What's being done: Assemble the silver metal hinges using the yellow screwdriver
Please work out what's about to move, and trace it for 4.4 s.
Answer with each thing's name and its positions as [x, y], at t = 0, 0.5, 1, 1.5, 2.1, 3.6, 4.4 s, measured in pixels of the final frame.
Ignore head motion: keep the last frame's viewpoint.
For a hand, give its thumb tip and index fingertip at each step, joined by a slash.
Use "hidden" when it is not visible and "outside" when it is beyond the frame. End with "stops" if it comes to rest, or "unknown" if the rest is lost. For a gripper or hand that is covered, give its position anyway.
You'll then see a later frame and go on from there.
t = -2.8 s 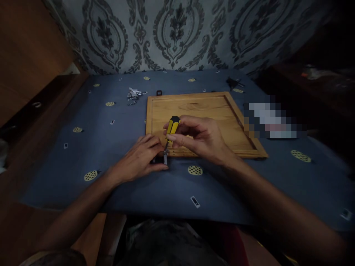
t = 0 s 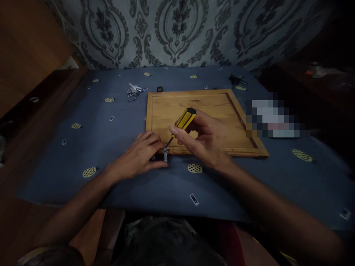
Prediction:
yellow and black screwdriver: [180, 126] [177, 129] [175, 130] [177, 128] [177, 129] [187, 120] [177, 129]
right hand: [165, 129]/[181, 133] [164, 131]/[180, 136] [161, 133]/[181, 138] [160, 134]/[175, 133] [163, 133]/[166, 128] [176, 119]/[171, 112] [167, 130]/[161, 121]

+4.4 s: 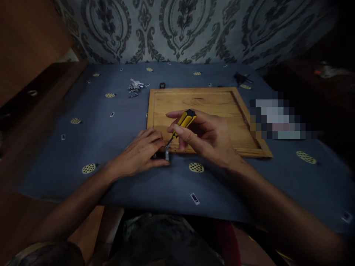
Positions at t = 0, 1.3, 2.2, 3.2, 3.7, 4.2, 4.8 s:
left hand: [169, 163]/[167, 149] [170, 164]/[166, 151] [169, 166]/[163, 143] [171, 165]/[166, 150] [172, 166]/[167, 150] [174, 167]/[166, 151] [172, 163]/[167, 147]
right hand: [170, 127]/[163, 117] [174, 123]/[167, 112] [168, 129]/[163, 121] [171, 123]/[167, 116] [187, 105]/[189, 121] [146, 102]/[149, 106] [126, 98]/[126, 92]

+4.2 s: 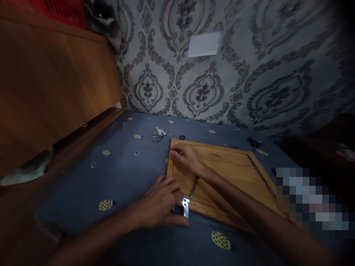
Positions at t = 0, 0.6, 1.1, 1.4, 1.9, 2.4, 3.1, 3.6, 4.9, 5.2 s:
small metal screw: hidden hidden hidden hidden [203, 239] hidden hidden hidden hidden [193, 204]
left hand: [192, 231]/[183, 205] [191, 224]/[185, 202] [189, 224]/[183, 204] [191, 224]/[184, 205] [189, 220]/[183, 204] [194, 224]/[182, 203] [192, 222]/[183, 204] stops
right hand: [168, 150]/[169, 153] [150, 140]/[150, 135] [164, 147]/[166, 152] [189, 187]/[193, 195] [195, 196]/[195, 204] [209, 245]/[203, 242] [210, 244]/[207, 260] [212, 248]/outside unknown

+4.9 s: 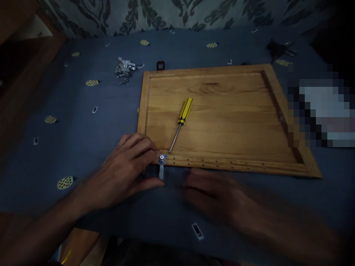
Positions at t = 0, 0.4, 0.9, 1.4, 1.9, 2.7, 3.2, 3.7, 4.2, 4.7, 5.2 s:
small metal screw: hidden [167, 162] [165, 162] [162, 161] hidden hidden [161, 158] hidden hidden hidden hidden

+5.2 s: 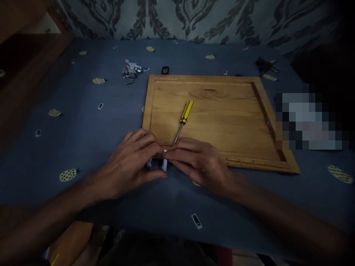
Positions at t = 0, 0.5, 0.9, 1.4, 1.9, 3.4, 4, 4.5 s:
yellow and black screwdriver: [184, 120] [184, 120] [184, 120] [184, 120] [184, 120] [218, 134] [238, 144] [224, 144]
right hand: [167, 158]/[159, 160] [167, 159]/[156, 159] [167, 158]/[159, 158] [167, 156]/[163, 152] [168, 156]/[159, 148] [214, 122]/[222, 123] [239, 127]/[235, 138] [219, 131]/[225, 140]

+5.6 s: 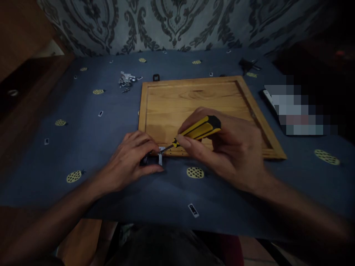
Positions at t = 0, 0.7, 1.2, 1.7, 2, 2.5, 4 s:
yellow and black screwdriver: [187, 135] [174, 125] [175, 124] [176, 126] [177, 126] [161, 128] [174, 126]
right hand: [168, 140]/[182, 143] [155, 135]/[168, 138] [157, 130]/[170, 130] [162, 131]/[172, 128] [160, 130]/[170, 122] [142, 134]/[162, 129] [163, 127]/[159, 120]

